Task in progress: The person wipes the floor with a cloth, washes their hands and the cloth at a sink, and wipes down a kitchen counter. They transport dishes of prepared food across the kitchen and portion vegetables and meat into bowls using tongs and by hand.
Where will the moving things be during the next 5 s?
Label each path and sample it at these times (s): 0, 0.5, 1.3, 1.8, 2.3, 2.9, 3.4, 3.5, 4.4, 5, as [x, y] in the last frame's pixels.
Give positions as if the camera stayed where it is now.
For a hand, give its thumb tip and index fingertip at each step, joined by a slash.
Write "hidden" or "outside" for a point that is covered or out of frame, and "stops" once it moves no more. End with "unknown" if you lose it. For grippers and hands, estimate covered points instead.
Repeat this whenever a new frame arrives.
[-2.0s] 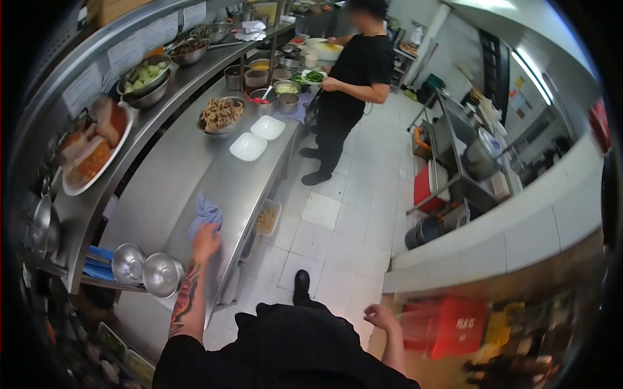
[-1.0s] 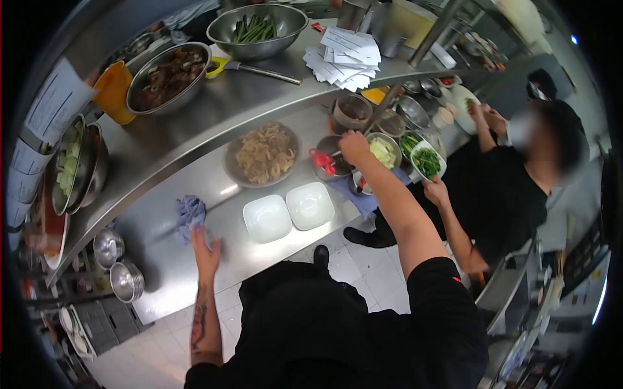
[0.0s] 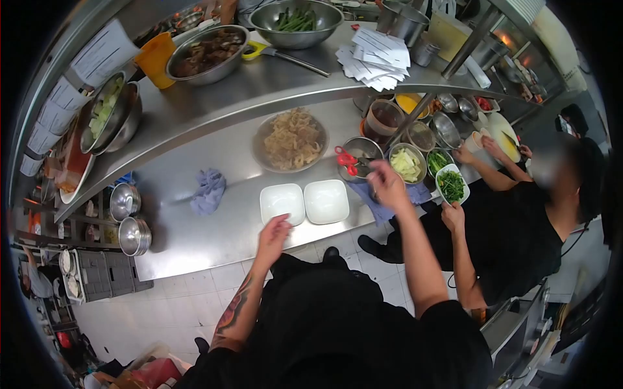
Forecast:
metal tongs with black grips: [368, 169] [323, 243] [342, 197] [342, 181] [347, 201] [333, 172] [324, 178] [319, 179] [331, 184] [337, 187]
square white bowl: [281, 203] [281, 203] [278, 204] [267, 203] stops
square white bowl: [326, 201] [326, 201] [323, 200] [314, 195] stops
left hand: [287, 224]/[287, 213] [303, 265]/[305, 259] [289, 228]/[289, 216] [255, 154]/[256, 156] [262, 171]/[263, 176] [286, 167]/[284, 162] [266, 159]/[263, 160] [264, 160]/[261, 160] [254, 183]/[253, 179] [226, 231]/[225, 227]
right hand: [371, 174]/[370, 165] [327, 251]/[326, 252] [342, 206]/[347, 202] [340, 195]/[349, 184] [346, 213]/[352, 202] [334, 185]/[342, 173] [332, 189]/[338, 174] [323, 185]/[327, 172] [337, 194]/[341, 186] [347, 199]/[347, 195]

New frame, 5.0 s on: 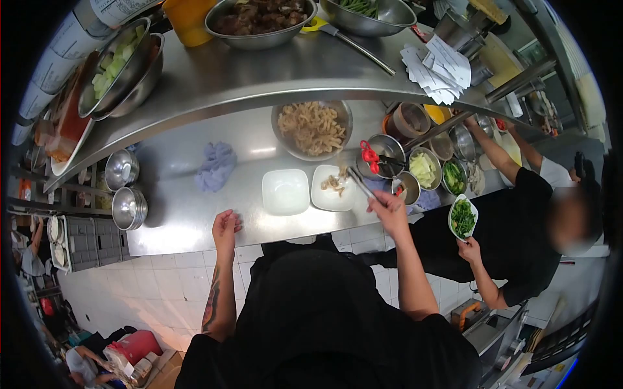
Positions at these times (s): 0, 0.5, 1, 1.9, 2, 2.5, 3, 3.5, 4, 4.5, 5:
metal tongs with black grips: [361, 185] [346, 153] [353, 184] [352, 197] [358, 191] [326, 150] [316, 195] [320, 150] [319, 157] [313, 173] [314, 131]
left hand: [233, 213]/[232, 208] [245, 206]/[245, 201] [241, 219]/[243, 215] [246, 212]/[247, 208] [245, 207]/[246, 202] [252, 210]/[253, 206] [268, 210]/[267, 207] [270, 200]/[270, 197] [250, 214]/[250, 207] [247, 217]/[248, 210] [245, 212]/[246, 205]
right hand: [370, 199]/[369, 194] [352, 161]/[354, 153] [358, 195]/[362, 187] [365, 205]/[366, 198] [370, 201]/[371, 194] [330, 156]/[333, 149] [327, 204]/[327, 200] [324, 155]/[326, 155] [321, 165]/[324, 162] [318, 182]/[320, 182] [319, 130]/[319, 128]

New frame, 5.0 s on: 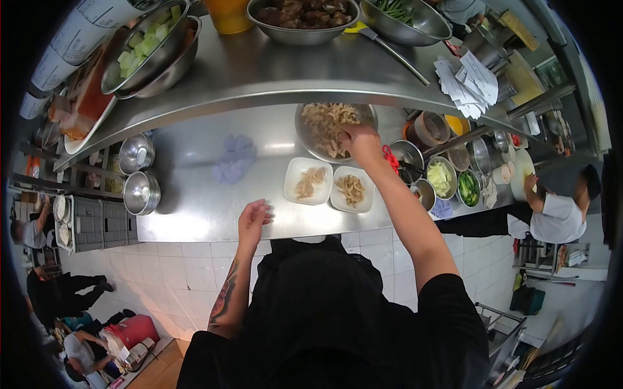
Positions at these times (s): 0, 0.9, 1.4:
metal tongs with black grips: [341, 131] [328, 185] [363, 160]
left hand: [264, 206]/[264, 199] [295, 187]/[289, 169] [313, 184]/[311, 165]
right hand: [345, 131]/[345, 129] [340, 194]/[341, 183] [367, 167]/[372, 160]

